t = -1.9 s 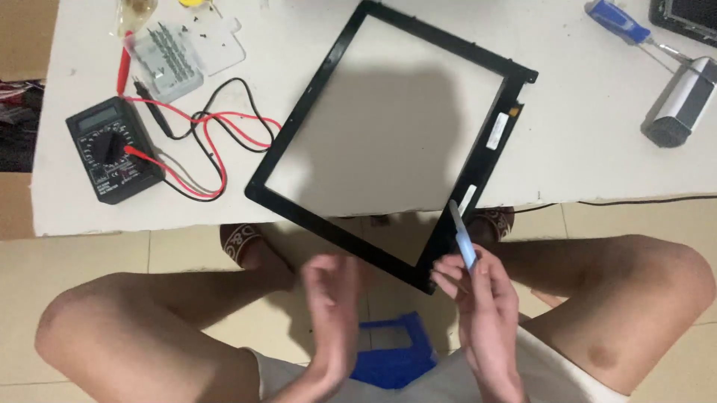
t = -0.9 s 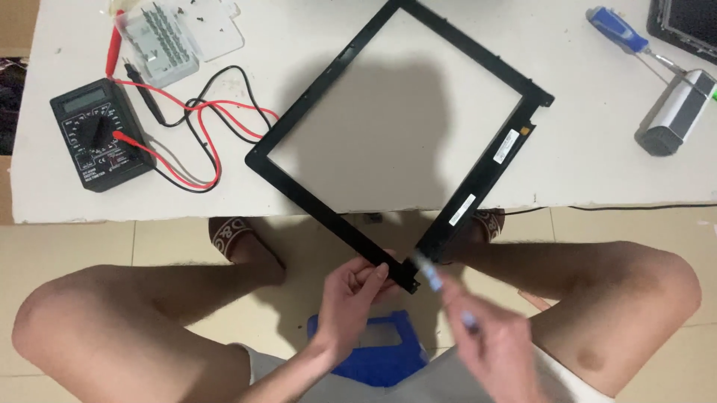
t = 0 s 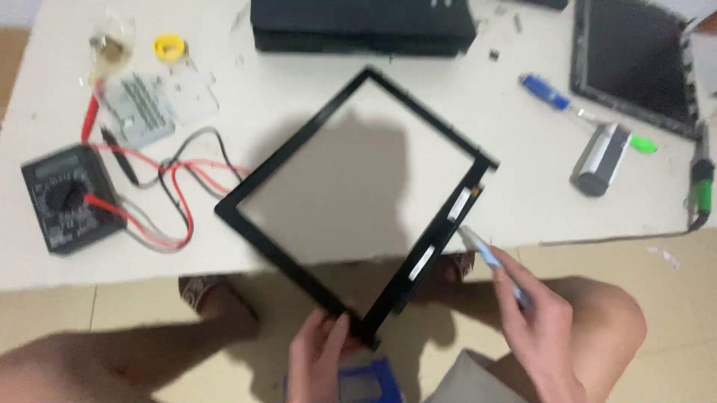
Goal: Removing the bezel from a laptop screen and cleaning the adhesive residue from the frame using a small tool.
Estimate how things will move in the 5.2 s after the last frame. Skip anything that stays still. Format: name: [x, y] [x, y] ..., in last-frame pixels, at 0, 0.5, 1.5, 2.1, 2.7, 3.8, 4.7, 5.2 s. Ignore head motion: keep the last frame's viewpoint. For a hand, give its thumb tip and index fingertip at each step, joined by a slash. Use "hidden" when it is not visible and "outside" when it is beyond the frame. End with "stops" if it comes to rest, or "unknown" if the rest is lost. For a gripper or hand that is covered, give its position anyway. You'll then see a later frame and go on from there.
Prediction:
black laptop screen bezel: [358, 201] [346, 195] [358, 204] [436, 237] [418, 234] [412, 235] stops
light blue toothbrush: [493, 262] [496, 204] [480, 235] [375, 170] [348, 158] [349, 185] [348, 186] [343, 202]
left hand: [344, 319]/[347, 316] [326, 299]/[343, 298] [332, 297]/[336, 294] [347, 301]/[348, 305] [299, 282]/[327, 284] [289, 279]/[308, 300] [286, 277]/[316, 278] [284, 277]/[315, 275]
right hand: [498, 275]/[495, 252] [498, 215]/[494, 193] [491, 239]/[475, 231] [395, 190]/[380, 162] [356, 166]/[344, 155] [374, 190]/[344, 181] [371, 198]/[342, 179] [364, 218]/[341, 193]

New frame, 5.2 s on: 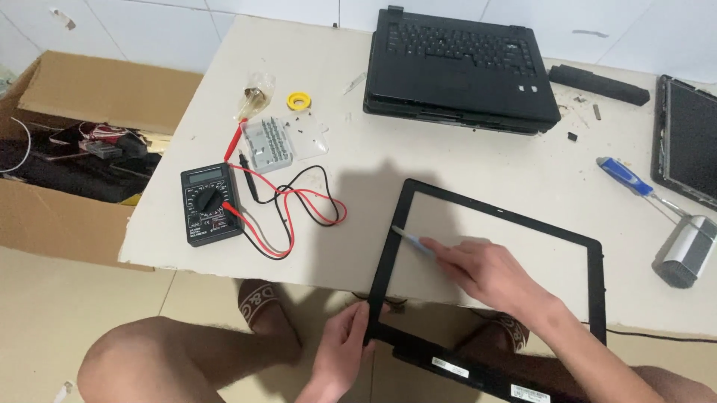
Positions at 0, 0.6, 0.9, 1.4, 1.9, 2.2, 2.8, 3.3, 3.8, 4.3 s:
black laptop screen bezel: [488, 291] [487, 291] [491, 291] [491, 291] [493, 292] [492, 291] [490, 289] [493, 292] [492, 293] [506, 270]
light blue toothbrush: [426, 247] [418, 279] [420, 254] [407, 259] [405, 255] [402, 290] [418, 261] [419, 259] [404, 310] [394, 337]
left hand: [363, 305]/[388, 310] [364, 305]/[389, 314] [364, 304]/[390, 312] [365, 305]/[362, 333] [368, 306]/[369, 335] [367, 306]/[365, 334] [359, 299]/[386, 313] [365, 301]/[382, 322] [354, 298]/[352, 348] [332, 299]/[356, 338]
right hand: [444, 265]/[425, 239] [436, 300]/[417, 271] [435, 271]/[422, 250] [411, 281]/[406, 255] [413, 270]/[404, 255] [417, 315]/[403, 291] [436, 285]/[422, 258] [440, 275]/[422, 257] [430, 332]/[404, 306] [423, 349]/[398, 334]

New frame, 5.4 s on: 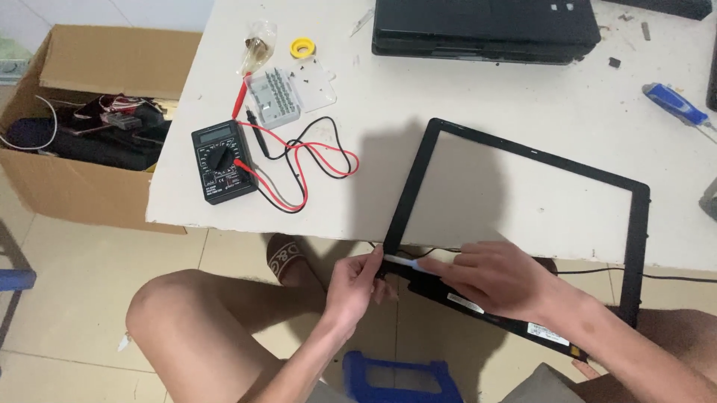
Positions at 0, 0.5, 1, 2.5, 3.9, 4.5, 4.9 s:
black laptop screen bezel: [515, 231] [511, 235] [495, 218] [483, 238] [472, 236] stops
light blue toothbrush: [419, 265] [459, 245] [591, 187] [440, 169] [442, 161] [425, 186] [426, 182]
left hand: [381, 245]/[383, 284] [372, 243]/[370, 284] [382, 90]/[380, 136] [406, 172]/[409, 157] [377, 140]/[402, 159] [382, 137]/[407, 152] [374, 138]/[407, 159]
right hand: [447, 280]/[422, 262] [492, 274]/[467, 236] [577, 220]/[597, 198] [455, 190]/[443, 176] [461, 175]/[446, 159] [445, 203]/[421, 184] [443, 196]/[424, 180]

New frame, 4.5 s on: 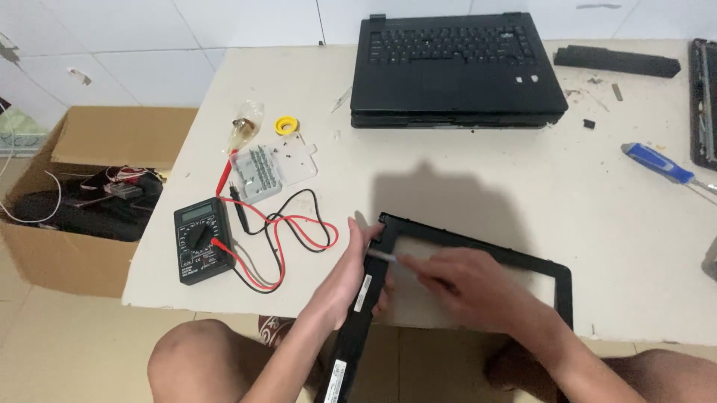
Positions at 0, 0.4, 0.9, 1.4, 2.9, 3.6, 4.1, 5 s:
black laptop screen bezel: [454, 316] [452, 318] [450, 330] [449, 330] [462, 340] [473, 342] [472, 340] [465, 338]
light blue toothbrush: [401, 262] [402, 256] [403, 265] [405, 268] [409, 262] [416, 260] [414, 260] [400, 269]
left hand: [349, 218]/[382, 224] [342, 219]/[383, 231] [350, 221]/[385, 236] [346, 219]/[391, 233] [362, 339]/[360, 369] [356, 334]/[368, 380] [353, 335]/[363, 346] [345, 329]/[358, 344]
right hand: [423, 280]/[397, 259] [421, 271]/[401, 254] [427, 274]/[405, 258] [431, 289]/[402, 267] [449, 281]/[410, 256] [447, 272]/[422, 254] [440, 275]/[418, 256] [426, 287]/[399, 268]

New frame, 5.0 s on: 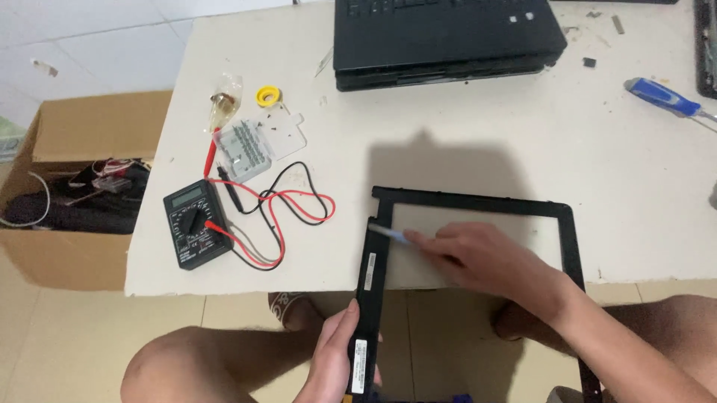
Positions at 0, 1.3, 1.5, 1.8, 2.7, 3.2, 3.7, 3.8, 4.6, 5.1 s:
black laptop screen bezel: [473, 300] [468, 293] [464, 293] [463, 293] [468, 310] [471, 316] [473, 306] [475, 308] [471, 305] [476, 296]
light blue toothbrush: [403, 237] [406, 229] [402, 266] [409, 263] [400, 300] [405, 272] [396, 324] [397, 299] [394, 327] [402, 336]
left hand: [353, 301]/[367, 314] [355, 300]/[376, 320] [357, 300]/[376, 332] [359, 298]/[375, 333] [356, 299]/[381, 335] outside/[384, 397] [384, 394]/[391, 385] [382, 395]/[393, 387] [328, 361]/[386, 364] [346, 362]/[389, 360]
right hand: [431, 253]/[403, 236] [435, 239]/[405, 225] [434, 284]/[404, 265] [439, 270]/[410, 254] [433, 310]/[403, 298] [432, 286]/[408, 270] [435, 337]/[405, 324] [433, 314]/[404, 300] [433, 350]/[407, 331] [452, 350]/[412, 337]

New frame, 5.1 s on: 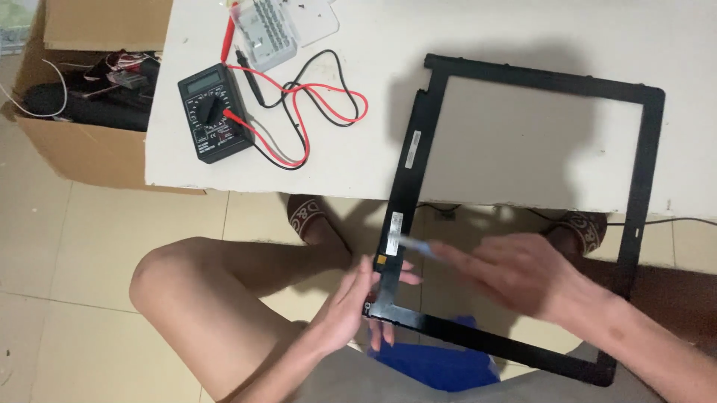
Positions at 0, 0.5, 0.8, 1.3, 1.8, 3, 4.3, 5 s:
black laptop screen bezel: [520, 208] [516, 217] [514, 211] [514, 211] [510, 212] [514, 216] [527, 224] [498, 180]
light blue toothbrush: [426, 247] [423, 280] [428, 255] [428, 257] [412, 281] [419, 311] [417, 322] [473, 293]
left hand: [369, 261]/[410, 267] [373, 262]/[371, 298] [369, 260]/[369, 296] [347, 260]/[369, 298] [347, 260]/[379, 298] [371, 265]/[378, 300] [380, 257]/[369, 296] [377, 249]/[371, 289]
right hand: [475, 266]/[438, 247] [463, 303]/[431, 274] [478, 278]/[433, 253] [462, 280]/[441, 252] [448, 307]/[421, 277] [460, 329]/[423, 305] [467, 333]/[424, 319] [491, 281]/[470, 277]

